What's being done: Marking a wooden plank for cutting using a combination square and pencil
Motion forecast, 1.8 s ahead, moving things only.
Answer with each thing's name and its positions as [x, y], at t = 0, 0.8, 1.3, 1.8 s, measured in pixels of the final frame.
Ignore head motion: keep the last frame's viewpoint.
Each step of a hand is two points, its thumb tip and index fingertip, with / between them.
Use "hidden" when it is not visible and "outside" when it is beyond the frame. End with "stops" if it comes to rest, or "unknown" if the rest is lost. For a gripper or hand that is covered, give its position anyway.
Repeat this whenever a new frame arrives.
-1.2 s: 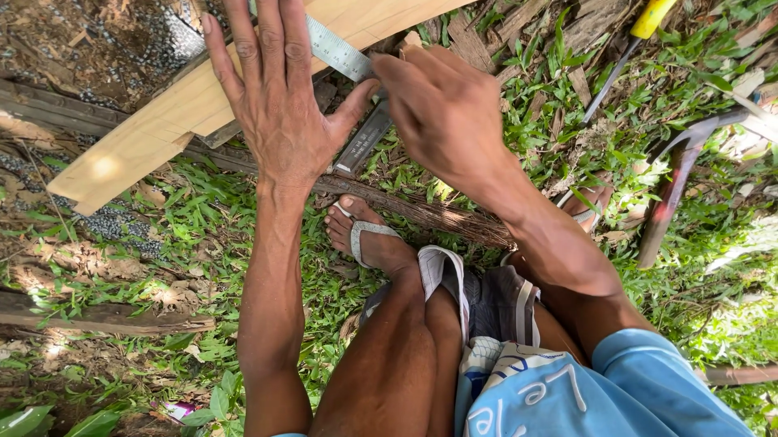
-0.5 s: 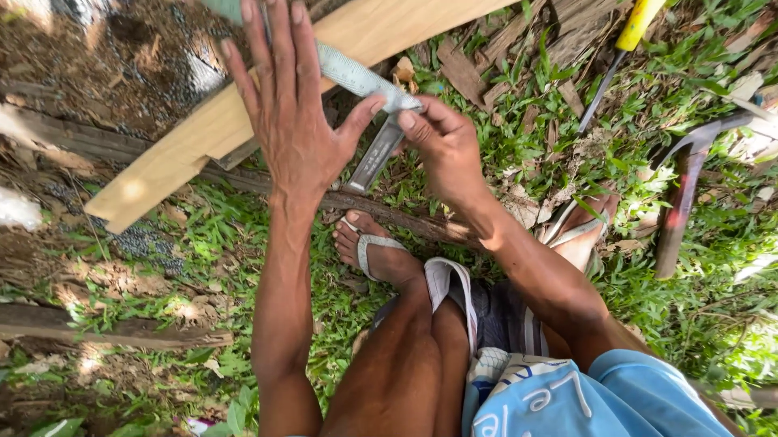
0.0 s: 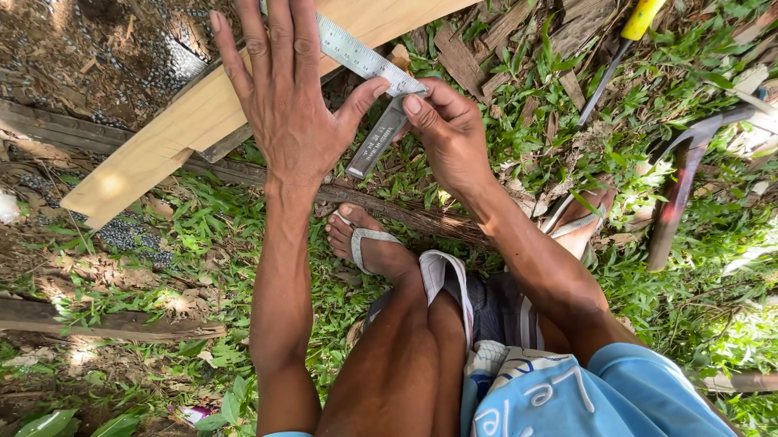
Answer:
metal try square: [391, 80] [391, 80] [392, 80] [369, 65]
right hand: [409, 106]/[400, 96] [408, 105]/[399, 95] [408, 105]/[399, 94] [407, 72]/[394, 59]

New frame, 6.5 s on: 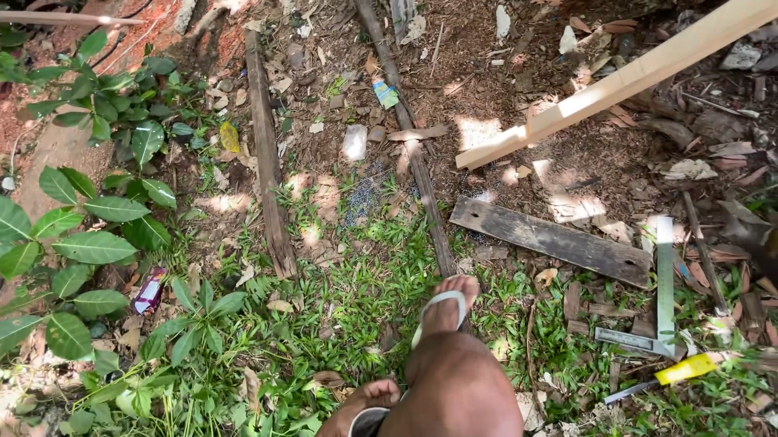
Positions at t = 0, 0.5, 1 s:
hand saw: hidden [731, 398] [641, 357]
left hand: [400, 398]/[398, 398] [434, 277]/[452, 281] [551, 327]/[540, 342]

